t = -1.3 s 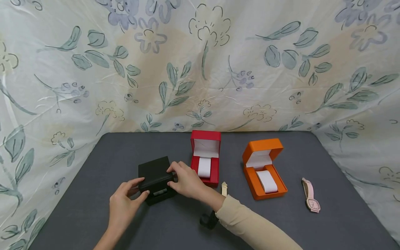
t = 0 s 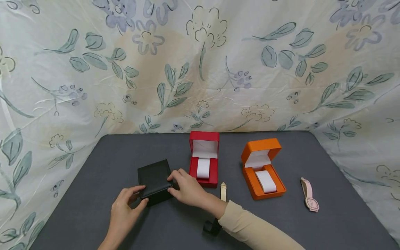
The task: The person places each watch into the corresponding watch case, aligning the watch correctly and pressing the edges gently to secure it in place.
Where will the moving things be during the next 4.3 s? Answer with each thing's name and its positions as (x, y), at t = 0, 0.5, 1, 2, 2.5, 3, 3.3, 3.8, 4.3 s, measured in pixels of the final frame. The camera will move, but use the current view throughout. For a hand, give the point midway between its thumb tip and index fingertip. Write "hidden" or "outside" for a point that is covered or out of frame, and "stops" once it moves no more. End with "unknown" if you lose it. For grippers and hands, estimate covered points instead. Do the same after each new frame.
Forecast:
cream wristwatch: (223, 193) (223, 193) (223, 193) (223, 193) (223, 193) (223, 193) (223, 193) (223, 193) (221, 207)
left hand: (146, 195) (148, 190) (160, 183) (196, 177) (205, 171) stops
right hand: (169, 187) (173, 183) (188, 171) (219, 173) (225, 183) (228, 192) (229, 199) (228, 208) (226, 210)

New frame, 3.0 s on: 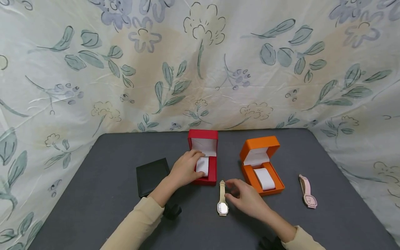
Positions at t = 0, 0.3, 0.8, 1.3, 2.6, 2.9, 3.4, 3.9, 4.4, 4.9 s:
cream wristwatch: (223, 207) (223, 207) (223, 207) (221, 207) (224, 200) (226, 195) (228, 189) (226, 183) (221, 180) (217, 180)
white watch cushion: (202, 167) (202, 167) (203, 167) (203, 167) (203, 165) (202, 165) (203, 170) (205, 179) (207, 186) (208, 186)
left hand: (206, 165) (205, 166) (204, 167) (204, 167) (205, 165) (205, 165) (206, 171) (208, 182) (211, 189) (211, 187)
right hand: (227, 191) (228, 198) (227, 206) (225, 208) (226, 201) (229, 196) (230, 189) (229, 183) (224, 179) (220, 178)

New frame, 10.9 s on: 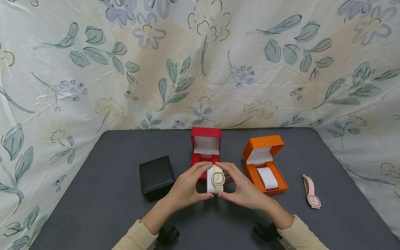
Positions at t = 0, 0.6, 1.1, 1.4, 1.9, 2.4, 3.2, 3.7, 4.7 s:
cream wristwatch: (218, 178) (217, 179) (217, 179) (217, 179) (217, 179) (215, 177) (214, 177) (212, 171) (208, 159)
white watch cushion: (215, 180) (216, 181) (216, 181) (216, 181) (216, 181) (214, 179) (213, 179) (210, 173) (207, 161)
left hand: (215, 182) (217, 182) (216, 182) (216, 182) (215, 182) (214, 181) (213, 181) (209, 174) (206, 163)
right hand: (218, 180) (218, 181) (217, 181) (217, 181) (216, 183) (218, 179) (217, 180) (215, 175) (211, 163)

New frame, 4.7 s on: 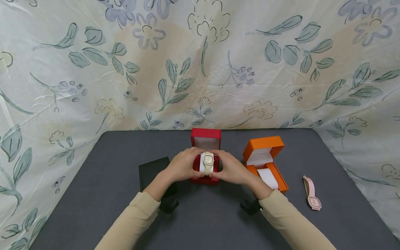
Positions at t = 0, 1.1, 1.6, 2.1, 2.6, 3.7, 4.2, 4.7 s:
left hand: (206, 164) (204, 166) (204, 166) (203, 166) (203, 167) (202, 162) (199, 149) (194, 135)
right hand: (211, 164) (208, 166) (208, 166) (209, 166) (208, 167) (214, 158) (219, 146) (221, 133)

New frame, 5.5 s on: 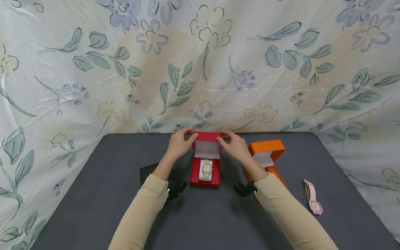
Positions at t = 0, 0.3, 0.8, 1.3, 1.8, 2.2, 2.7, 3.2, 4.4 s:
red watch box: (206, 160) (206, 160) (206, 161) (206, 163) (206, 165) stops
left hand: (196, 132) (197, 134) (198, 137) (198, 141) (198, 147) (197, 152) (198, 160) (198, 166) (198, 173)
right hand: (221, 135) (220, 137) (220, 140) (219, 145) (218, 150) (218, 154) (217, 163) (217, 170) (217, 177)

